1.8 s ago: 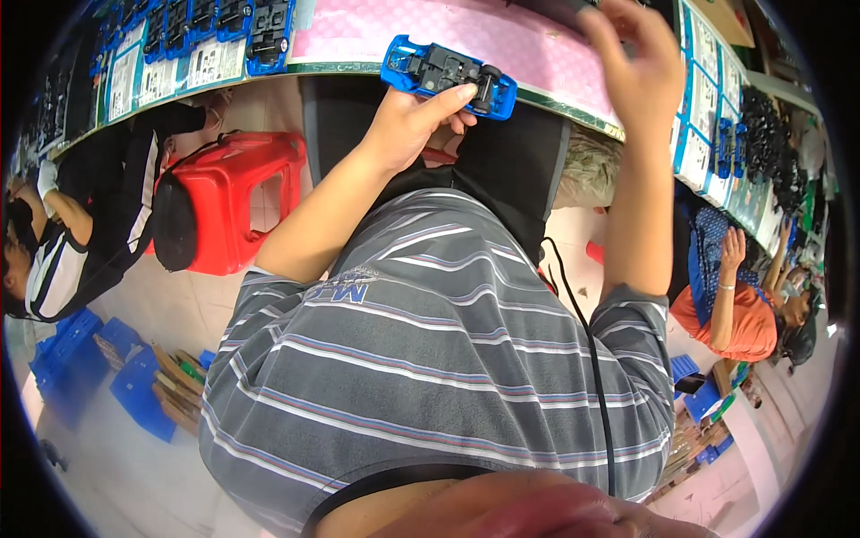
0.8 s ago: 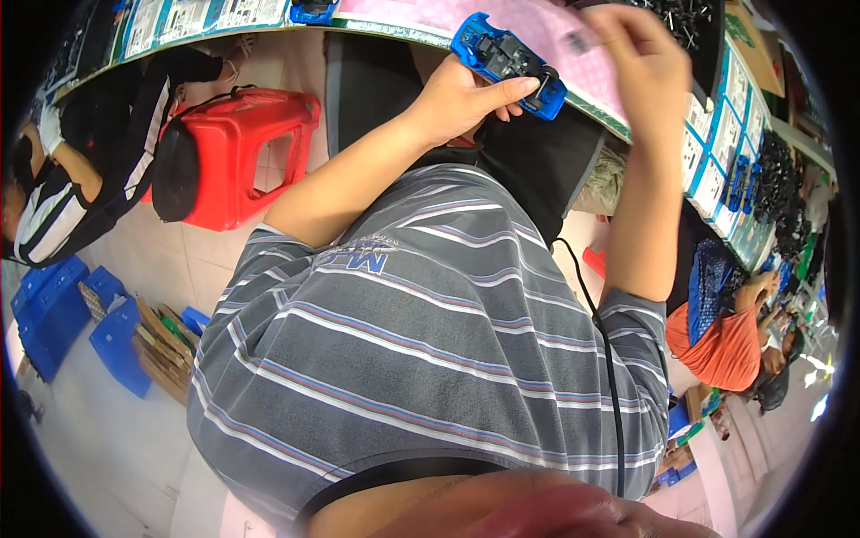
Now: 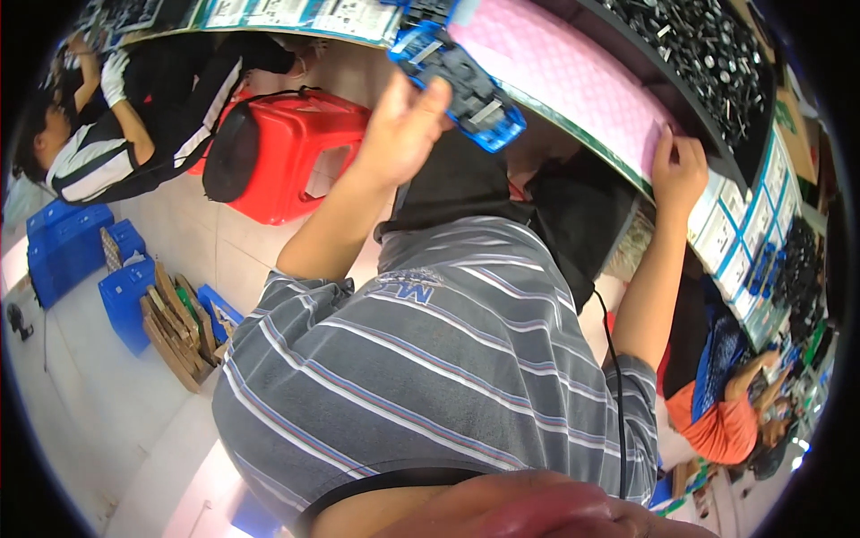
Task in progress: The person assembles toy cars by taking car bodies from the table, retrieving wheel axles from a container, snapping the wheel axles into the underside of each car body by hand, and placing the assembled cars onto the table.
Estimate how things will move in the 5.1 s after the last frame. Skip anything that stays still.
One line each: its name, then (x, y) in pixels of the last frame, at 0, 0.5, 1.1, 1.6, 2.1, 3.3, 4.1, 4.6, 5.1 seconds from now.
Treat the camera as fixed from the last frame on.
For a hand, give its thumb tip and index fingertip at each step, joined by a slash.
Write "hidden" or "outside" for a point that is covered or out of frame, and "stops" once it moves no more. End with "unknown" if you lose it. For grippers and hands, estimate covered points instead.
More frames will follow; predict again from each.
blue toy car body: (457, 86) outside outside hidden hidden hidden hidden hidden hidden
blue toy car body: (761, 268) (761, 268) (767, 271) (744, 241) (647, 199) (608, 185) (588, 163) (616, 176) (600, 172)
axle with black wheels: hidden hidden hidden hidden hidden hidden (608, 159) (611, 178) (596, 171)
left hand: (437, 80)/(442, 54) outside outside (569, 167)/(577, 144) (602, 176)/(606, 146) (584, 164)/(589, 142) (584, 157)/(585, 160) (603, 167)/(599, 174) (584, 159)/(587, 151)
right hand: (669, 128)/(673, 141) (674, 137)/(677, 150) (754, 258)/(763, 268) (725, 240)/(741, 243) (747, 133)/(741, 116) (726, 126)/(738, 122) (585, 176)/(620, 171) (590, 197)/(627, 181) (729, 115)/(735, 107)

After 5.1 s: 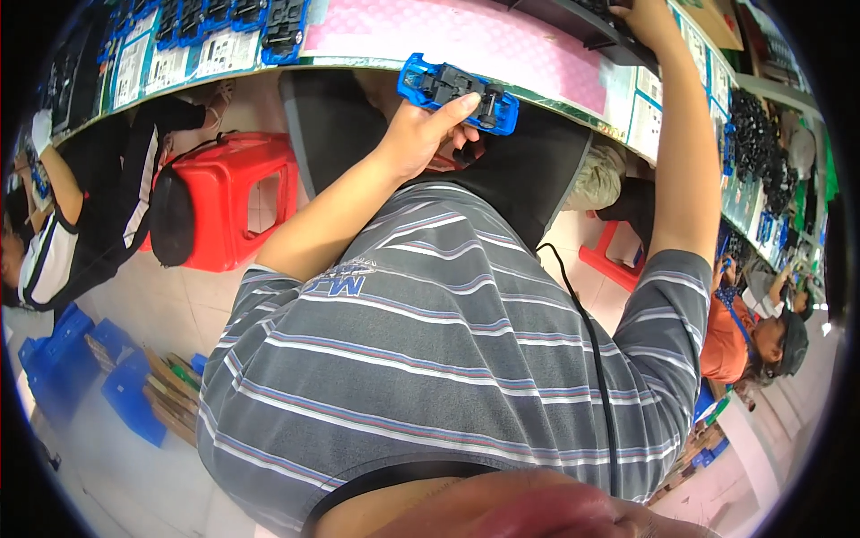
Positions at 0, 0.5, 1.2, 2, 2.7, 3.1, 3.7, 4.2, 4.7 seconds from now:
blue toy car body: (458, 94) (462, 92) (466, 80) (165, 87) (116, 51) hidden hidden hidden hidden
blue toy car body: hidden hidden hidden hidden hidden (725, 135) (510, 86) (465, 80) (459, 72)
axle with black wheels: (490, 106) (494, 106) (318, 77) (189, 88) hidden hidden hidden hidden hidden
axle with black wheels: hidden hidden (448, 73) (143, 86) hidden hidden hidden hidden hidden
left hand: (473, 99)/(476, 91) (483, 98)/(485, 103) (490, 118)/(494, 97) (162, 85)/(161, 77) (134, 43)/(136, 46) (180, 55)/(170, 55) (526, 91)/(529, 76) (481, 90)/(483, 59) (468, 75)/(474, 53)
right hand: (621, 11)/(625, 2) (608, 10)/(610, 6) (441, 95)/(470, 50) (564, 44)/(567, 46) (618, 88)/(620, 86) (717, 138)/(737, 149) (626, 75)/(634, 57) (613, 10)/(620, 10) (635, 32)/(639, 31)

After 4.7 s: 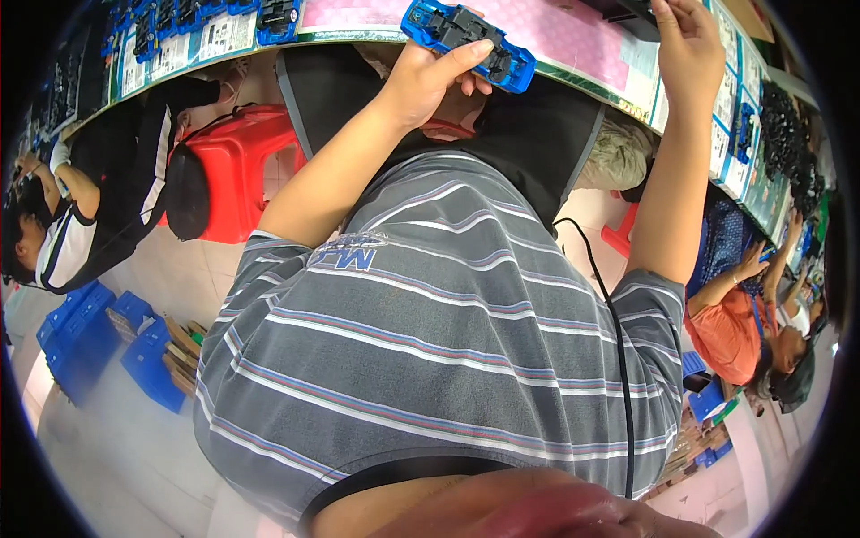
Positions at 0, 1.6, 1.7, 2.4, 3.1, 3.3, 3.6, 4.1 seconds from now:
blue toy car body: (468, 43) (484, 46) (485, 46) (487, 56) (262, 62) (159, 80) (140, 94) hidden
left hand: (477, 46)/(484, 24) (501, 68)/(505, 44) (507, 70)/(509, 44) (504, 94)/(510, 70) (242, 66)/(244, 51) (148, 85)/(153, 76) (110, 96)/(118, 95) (133, 77)/(138, 81)
right hand: (660, 8)/(665, 7) (495, 61)/(505, 33) (486, 61)/(495, 31) (470, 74)/(488, 21) (609, 43)/(613, 46) (608, 42)/(613, 45) (604, 34)/(610, 37) (658, 83)/(661, 87)

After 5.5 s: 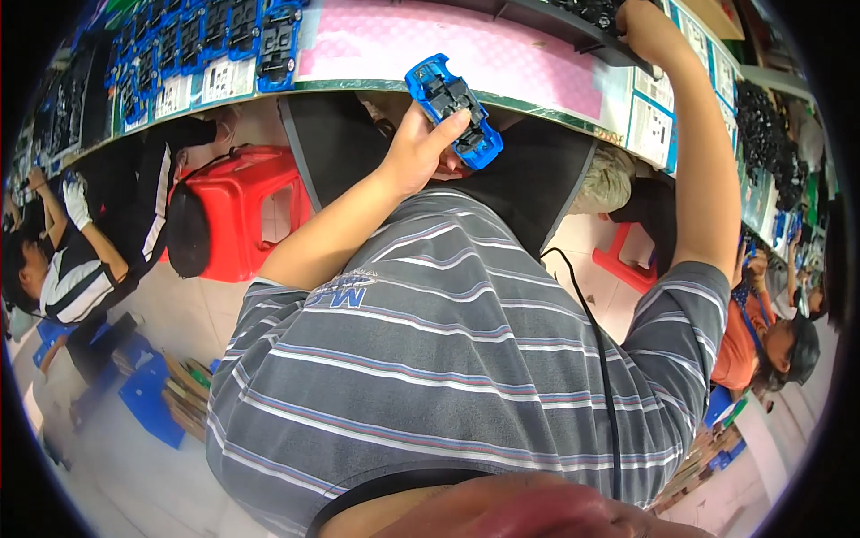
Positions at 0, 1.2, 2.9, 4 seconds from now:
blue toy car body: (454, 112) (477, 96) (464, 89) (111, 132)
left hand: (463, 112)/(466, 91) (490, 100)/(497, 94) (479, 123)/(474, 106) (113, 120)/(118, 121)
right hand: (631, 43)/(631, 33) (517, 107)/(531, 104) (445, 94)/(463, 76) (546, 46)/(558, 58)

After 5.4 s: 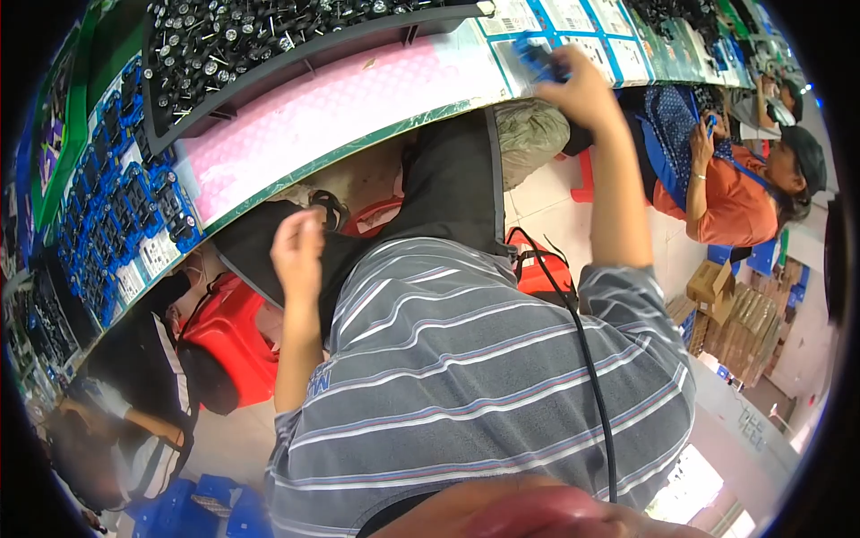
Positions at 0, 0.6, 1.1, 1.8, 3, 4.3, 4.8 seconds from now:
blue toy car body: (540, 61) (321, 202) (289, 213) (289, 221) (258, 236) (266, 237) (282, 230)
axle with black wheels: hidden hidden outside (366, 174) (345, 166) (351, 177) (366, 183)
axle with black wheels: hidden hidden hidden hidden hidden (361, 67) (301, 169)
left hand: (313, 221)/(317, 213) (376, 203)/(373, 176) (338, 191)/(351, 168) (338, 176)/(359, 159) (315, 180)/(336, 157) (329, 176)/(343, 165) (342, 177)/(355, 157)
right hand: (546, 85)/(557, 55) outside outside (379, 162)/(364, 125) (397, 0)/outside (347, 25)/(349, 21) (301, 151)/(302, 136)

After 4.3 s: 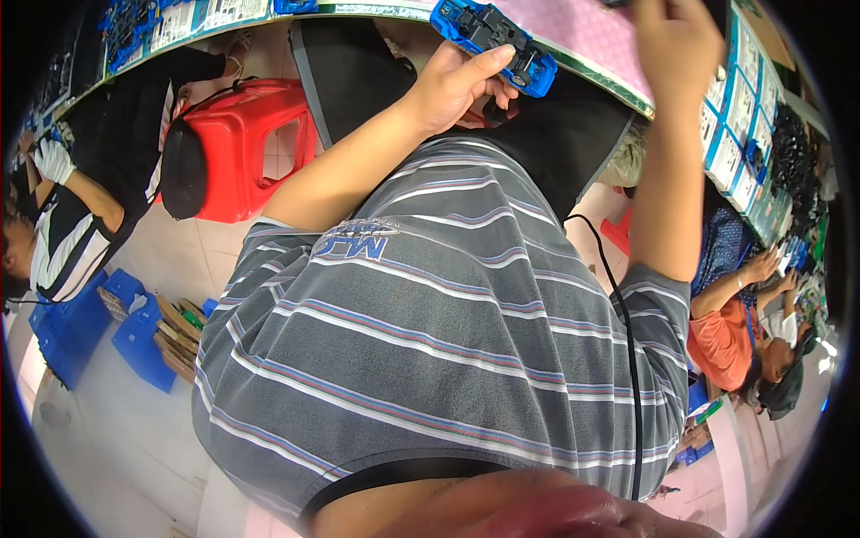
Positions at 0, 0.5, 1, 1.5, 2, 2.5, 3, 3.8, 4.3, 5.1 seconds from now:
blue toy car body: (493, 46) (500, 51) (509, 51) (501, 43) (501, 47) (506, 48) (493, 51) (487, 49) (504, 51) (516, 57)
axle with black wheels: (525, 66) (529, 82) (537, 75) hidden hidden hidden (530, 68) (517, 62) (534, 65) (555, 71)
axle with black wheels: (617, 3) (489, 21) (487, 25) (482, 36) (496, 39) (490, 36) (453, 34) (454, 26) (466, 28) (471, 35)
left hand: (509, 49)/(521, 50) (520, 59)/(531, 53) (527, 65)/(535, 66) (519, 75)/(524, 78) (519, 69)/(523, 70) (518, 86)/(529, 80) (494, 51)/(507, 40) (464, 59)/outside (485, 63)/outside (510, 61)/outside
right hand: outside (511, 7)/outside outside (489, 49)/(508, 4) (497, 49)/(526, 33) (494, 63)/(531, 33) (518, 98)/(549, 43) (516, 95)/(534, 43) (535, 99)/(555, 51) (551, 103)/(572, 48)

